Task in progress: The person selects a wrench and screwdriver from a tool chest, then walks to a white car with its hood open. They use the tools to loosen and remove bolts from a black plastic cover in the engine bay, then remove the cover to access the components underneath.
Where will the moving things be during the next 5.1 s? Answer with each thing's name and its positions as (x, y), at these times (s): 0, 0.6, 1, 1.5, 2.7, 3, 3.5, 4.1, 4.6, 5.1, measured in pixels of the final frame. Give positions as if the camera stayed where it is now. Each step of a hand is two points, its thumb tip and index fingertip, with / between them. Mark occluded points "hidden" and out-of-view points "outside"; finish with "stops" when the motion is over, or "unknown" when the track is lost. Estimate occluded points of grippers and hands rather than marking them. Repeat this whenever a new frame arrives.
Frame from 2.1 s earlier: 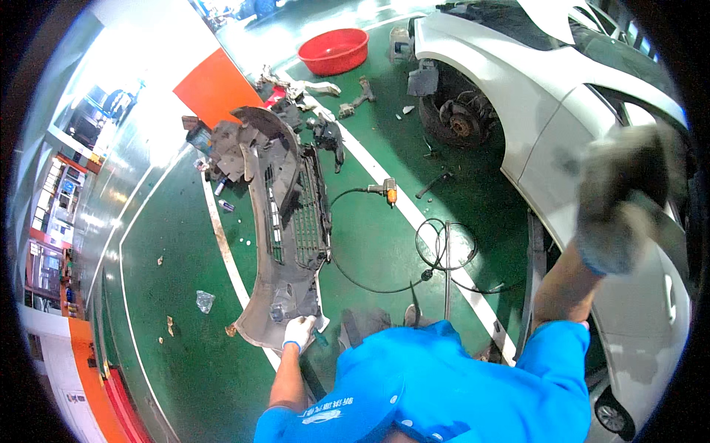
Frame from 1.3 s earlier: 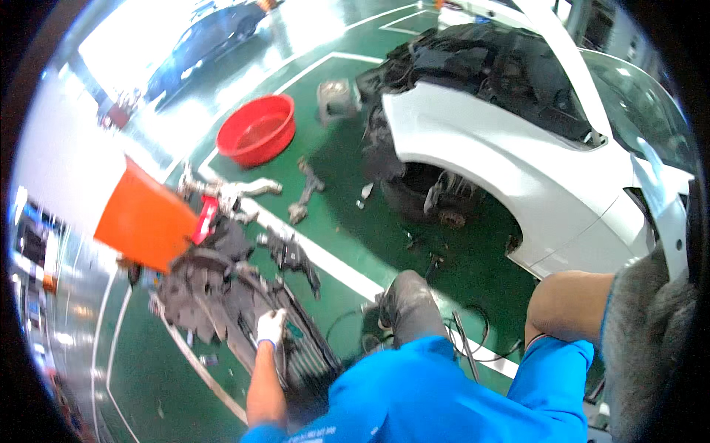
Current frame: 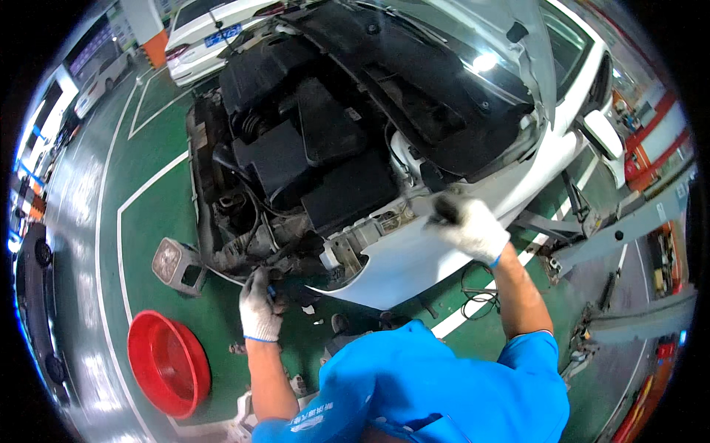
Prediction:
flat metal forked pry tool: (425, 205) (406, 195) (452, 91) (440, 76) (444, 86) stops
green-handled screwdriver: (275, 296) (393, 153) (452, 87) (433, 90) stops
long chrome socket: hidden hidden hidden hidden (380, 215) (364, 218) (355, 210) (356, 213) (355, 209) (365, 209)
small dark metal socket: hidden hidden hidden hidden (387, 184) (413, 179) (455, 154) hidden hidden hidden
left hand: (259, 270)/(271, 273) (397, 202)/(403, 208) (370, 231)/(372, 215) (335, 208)/(336, 195) (379, 209)/(387, 184) (365, 200)/(367, 186) (358, 215)/(360, 198) (356, 221)/(358, 201) (353, 211)/(352, 192) (354, 197)/(366, 187)
right hand: (432, 228)/(432, 208) (422, 240)/(414, 211) (454, 102)/(455, 94) (442, 82)/(437, 74) (392, 189)/(386, 172) (413, 187)/(408, 173) (456, 160)/(455, 146) stops

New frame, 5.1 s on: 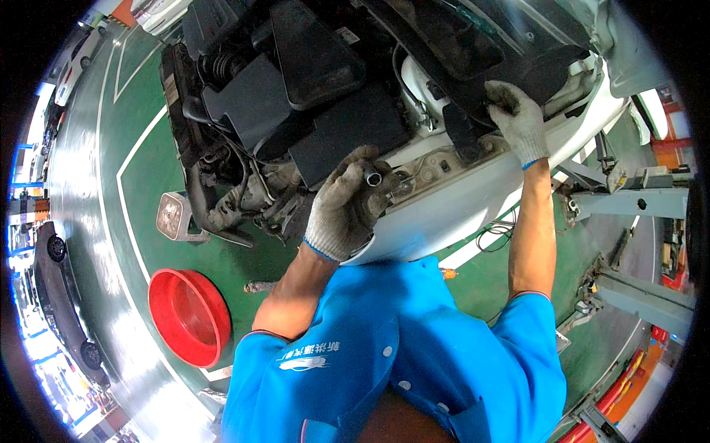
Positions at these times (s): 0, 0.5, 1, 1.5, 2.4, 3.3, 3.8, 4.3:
green-handled screwdriver: (466, 14) (466, 14) (466, 14) (466, 14) (466, 14) (466, 14) (462, 9) (568, 145)
long chrome socket: (372, 176) (379, 177) (358, 180) (359, 173) outside outside outside hidden
small dark metal socket: hidden hidden (489, 113) (471, 64) outside outside outside hidden
left hand: (355, 167)/(372, 146) (382, 192)/(357, 141) (358, 186)/(339, 150) (356, 177)/(347, 149) outside (428, 197)/(426, 172) (411, 210)/(405, 189) (416, 177)/(405, 152)
right hand: (490, 105)/(488, 85) (495, 106)/(492, 86) (500, 102)/(491, 84) (479, 115)/(481, 111) outside (512, 52)/(518, 41) (470, 21)/(475, 6) (596, 129)/(603, 109)

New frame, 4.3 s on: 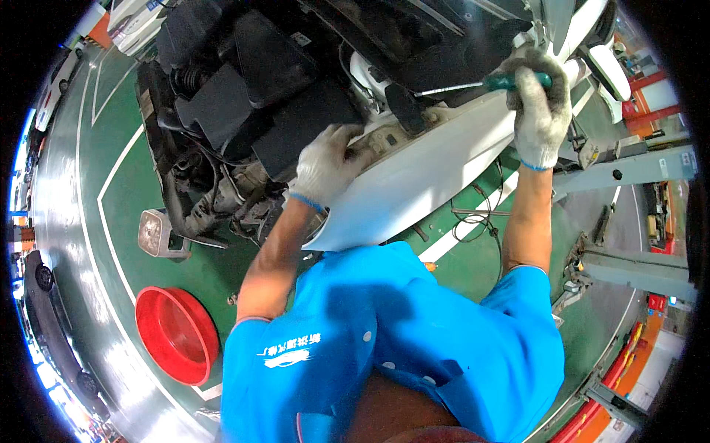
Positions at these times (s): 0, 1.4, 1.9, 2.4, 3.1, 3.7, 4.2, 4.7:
green-handled screwdriver: (488, 83) (429, 90) hidden hidden (445, 72) (459, 84) (452, 79) (446, 71)
left hand: (367, 153)/(357, 133) (393, 144)/(381, 122) (429, 109)/(432, 90) (442, 107)/(437, 79) (441, 110)/(442, 91) (436, 113)/(433, 91) (438, 110)/(434, 86) (435, 102)/(430, 81)
right hand: (524, 73)/(530, 55) (433, 33)/(426, 38) (414, 72)/(438, 61) (433, 58)/(468, 64) (428, 83)/(440, 68) (442, 95)/(456, 79) (433, 86)/(444, 68) (428, 72)/(452, 61)

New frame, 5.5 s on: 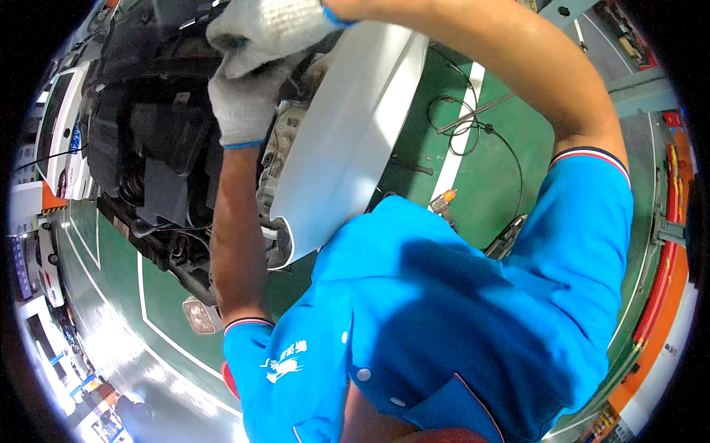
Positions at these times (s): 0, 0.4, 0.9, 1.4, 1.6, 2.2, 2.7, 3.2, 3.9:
green-handled screwdriver: (240, 43) (263, 39) (285, 62) (379, 55) (383, 92) (404, 46) outside outside hidden
left hand: (293, 56)/(272, 42) (307, 82)/(295, 68) (318, 87)/(308, 80) (259, 51)/(250, 47) (193, 29)/(185, 32) (180, 65)/(177, 61) (233, 176)/(227, 168) (250, 243)/(245, 238) (249, 234)/(244, 229)
right hand: (244, 58)/(247, 43) (257, 60)/(259, 39) (279, 76)/(260, 60) (402, 47)/(407, 21) (409, 87)/(418, 63) (418, 66)/(419, 56) outside outside (205, 18)/(207, 13)

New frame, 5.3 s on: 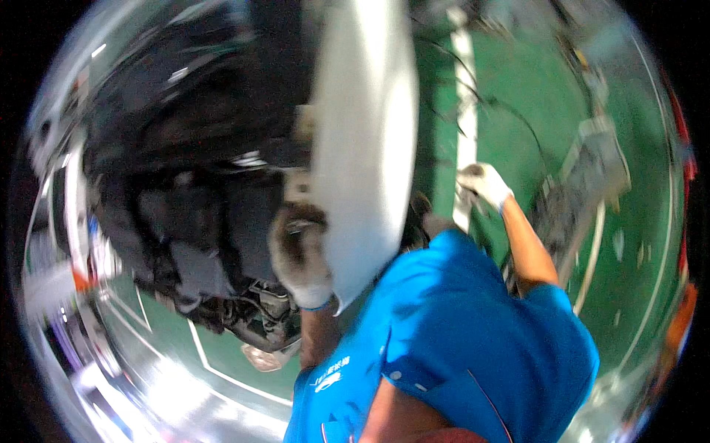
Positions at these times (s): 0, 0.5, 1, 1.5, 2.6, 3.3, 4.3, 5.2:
long chrome socket: hidden hidden hidden hidden (388, 210) (338, 152) hidden hidden
green-handled ratchet wrench: hidden hidden (393, 205) (415, 204) (538, 195) (392, 200) (286, 103) (269, 43)
left hand: (307, 230)/(282, 209) (285, 244)/(269, 247) (330, 252)/(320, 255) (323, 256)/(314, 258) (454, 242)/(439, 221) (339, 183)/(309, 175) (249, 100)/(227, 92) (234, 60)/(237, 38)
right hand: (459, 181)/(460, 181) (462, 222)/(465, 219) (391, 211)/(396, 213) (417, 201)/(415, 207) (543, 179)/(516, 193) (355, 170)/(358, 193) (321, 126)/(323, 120) (289, 43)/(301, 48)

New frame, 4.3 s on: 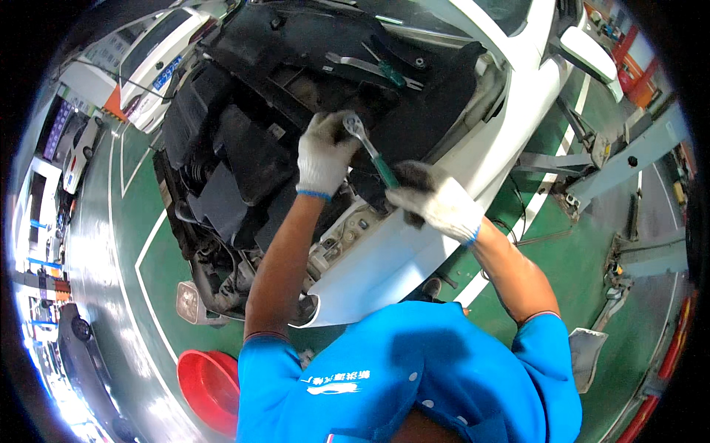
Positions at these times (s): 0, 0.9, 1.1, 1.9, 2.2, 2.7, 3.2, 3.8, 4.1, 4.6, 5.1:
green-handled ratchet wrench: (376, 158) (392, 103) (392, 103) (381, 105) (382, 98) (379, 97) (374, 94) (383, 94) (369, 95) stops
left hand: (355, 136)/(345, 117) (362, 94)/(375, 80) (362, 96)/(370, 82) (357, 100)/(363, 89) (360, 99)/(353, 90) (363, 91)/(356, 90) (361, 91)/(358, 88) (359, 97)/(356, 91) stops
right hand: (388, 191)/(390, 187) (404, 117)/(408, 124) (402, 116)/(403, 123) (382, 120)/(382, 99) (387, 112)/(385, 100) (382, 110)/(380, 99) (380, 102)/(383, 100) (388, 117)/(391, 95) (364, 111)/(381, 100) (375, 109)/(385, 100) (374, 116)/(383, 107)

